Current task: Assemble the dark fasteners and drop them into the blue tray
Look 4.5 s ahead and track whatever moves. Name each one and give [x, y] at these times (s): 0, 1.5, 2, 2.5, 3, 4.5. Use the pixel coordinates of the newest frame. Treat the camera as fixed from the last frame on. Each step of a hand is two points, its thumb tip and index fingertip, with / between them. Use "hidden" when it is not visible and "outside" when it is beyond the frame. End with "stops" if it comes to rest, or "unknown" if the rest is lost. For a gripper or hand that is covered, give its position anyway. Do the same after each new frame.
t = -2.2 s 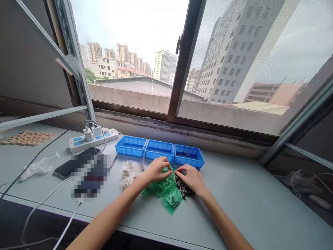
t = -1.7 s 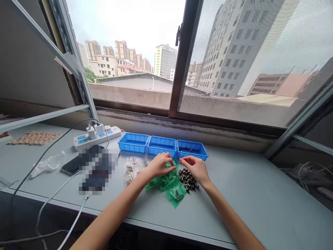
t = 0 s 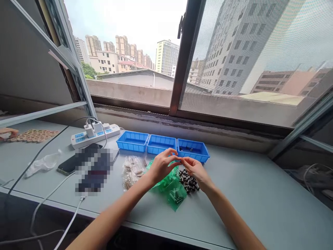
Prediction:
small dark fastener: [182, 159] [194, 153] [193, 150] hidden hidden hidden
small dark fastener: hidden hidden hidden [183, 168] [182, 164] [179, 158]
left hand: [180, 163]/[180, 160] [175, 158]/[175, 160] [177, 162]/[174, 163] [180, 162]/[175, 164] [180, 163]/[176, 164] [179, 160]/[178, 158]
right hand: [180, 159]/[178, 162] [194, 150]/[192, 152] [194, 149]/[191, 148] [183, 168]/[184, 170] [183, 164]/[184, 167] [179, 159]/[177, 158]

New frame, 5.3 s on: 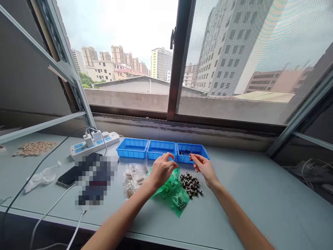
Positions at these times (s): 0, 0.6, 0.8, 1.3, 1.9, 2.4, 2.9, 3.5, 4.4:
small dark fastener: hidden hidden hidden hidden hidden [189, 174] [190, 175] [183, 162] [182, 158]
left hand: [175, 166]/[175, 167] [181, 168]/[176, 169] [182, 174]/[179, 172] [178, 175]/[173, 172] [178, 176]/[174, 174] [180, 181]/[174, 177] [189, 180]/[183, 178] [186, 168]/[184, 164] [182, 162]/[183, 161]
right hand: [190, 155]/[188, 156] [193, 153]/[191, 154] [194, 152]/[193, 153] [196, 152]/[194, 152] [188, 174]/[187, 175] [190, 176]/[188, 176] [192, 175]/[191, 177] [182, 162]/[181, 159] [183, 160]/[178, 159]

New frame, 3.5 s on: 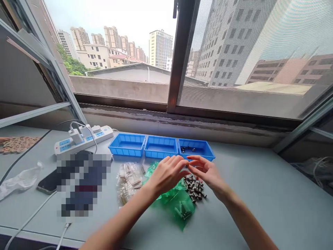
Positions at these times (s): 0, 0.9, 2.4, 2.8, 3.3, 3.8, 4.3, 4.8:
small dark fastener: hidden hidden hidden hidden [194, 175] [190, 166] [189, 163] [188, 163]
left hand: [190, 172]/[187, 166] [186, 167]/[187, 165] [189, 174]/[183, 175] [189, 176]/[182, 177] [186, 173]/[183, 172] [190, 173]/[187, 168] [188, 166]/[186, 162] [189, 166]/[185, 163]
right hand: [186, 166]/[183, 160] [188, 165]/[180, 161] [194, 193]/[189, 177] [203, 196]/[195, 180] [197, 179]/[193, 177] [190, 170]/[188, 156] [189, 166]/[183, 161] [189, 165]/[186, 158]

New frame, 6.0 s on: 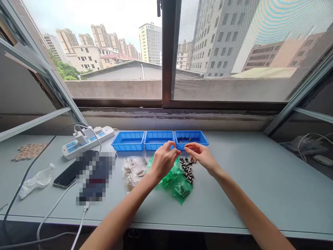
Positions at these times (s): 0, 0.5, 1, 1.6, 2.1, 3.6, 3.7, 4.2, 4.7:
small dark fastener: hidden hidden hidden hidden [190, 160] hidden hidden [182, 154] [183, 151]
left hand: [179, 151]/[177, 153] [184, 155]/[177, 157] [183, 153]/[177, 156] [182, 155]/[176, 157] [181, 156]/[176, 158] [189, 169]/[183, 169] [190, 168]/[183, 169] [189, 167]/[181, 166] [181, 159]/[176, 157]
right hand: [184, 148]/[183, 148] [186, 146]/[185, 144] [189, 145]/[187, 138] [193, 156]/[192, 156] unknown

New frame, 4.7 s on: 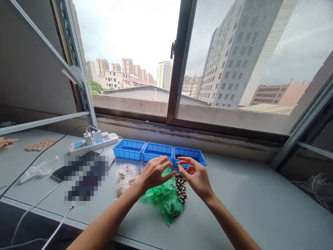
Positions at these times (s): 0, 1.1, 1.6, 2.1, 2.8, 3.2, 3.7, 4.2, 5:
small dark fastener: [178, 163] [180, 172] [191, 161] [196, 159] hidden hidden hidden hidden hidden
pile of dark fasteners: [181, 187] [181, 187] [181, 187] [181, 187] [181, 187] [182, 187] [182, 183] [182, 182] [180, 179]
small green bag of parts: [172, 209] [172, 209] [172, 209] [172, 209] [172, 209] [173, 203] [167, 195] stops
left hand: [175, 172]/[171, 169] [178, 172]/[179, 172] [169, 179]/[172, 182] [159, 205]/[161, 198] [178, 249]/[188, 206] [168, 223]/[187, 221] [167, 213]/[169, 184] [160, 204]/[158, 178] [161, 207]/[159, 180]
right hand: [177, 165]/[176, 161] [180, 173]/[179, 172] [189, 162]/[188, 164] [195, 159]/[196, 160] [191, 162]/[189, 155] [180, 205]/[173, 179] [181, 190]/[176, 179] [181, 189]/[175, 176] [184, 186]/[183, 183]

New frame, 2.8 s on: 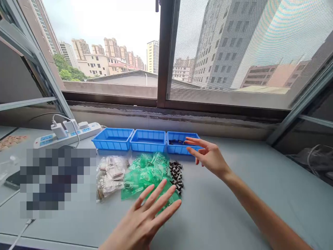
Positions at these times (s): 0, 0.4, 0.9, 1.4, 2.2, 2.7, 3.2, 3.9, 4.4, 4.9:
small dark fastener: hidden hidden hidden hidden hidden hidden hidden [182, 169] [184, 175] [160, 202]
pile of dark fasteners: [176, 177] [176, 178] [175, 173] [175, 172] [172, 170] stops
small green bag of parts: [169, 198] [165, 199] [156, 195] [151, 199] stops
left hand: outside/[184, 202] [161, 222]/[184, 216] [159, 211]/[160, 178] [150, 201]/[145, 172] [151, 204]/[146, 174] [151, 203]/[145, 174] [150, 203]/[150, 175] [149, 199]/[153, 177] [149, 199]/[153, 178] [150, 202]/[155, 200]
right hand: [186, 148]/[183, 140] [175, 198]/[165, 169] [175, 180]/[169, 168] [175, 179]/[167, 165] [178, 176]/[177, 172] [177, 174]/[174, 166] [178, 169]/[176, 162] [182, 171]/[178, 169] [187, 179]/[182, 171] [157, 207]/[156, 190]

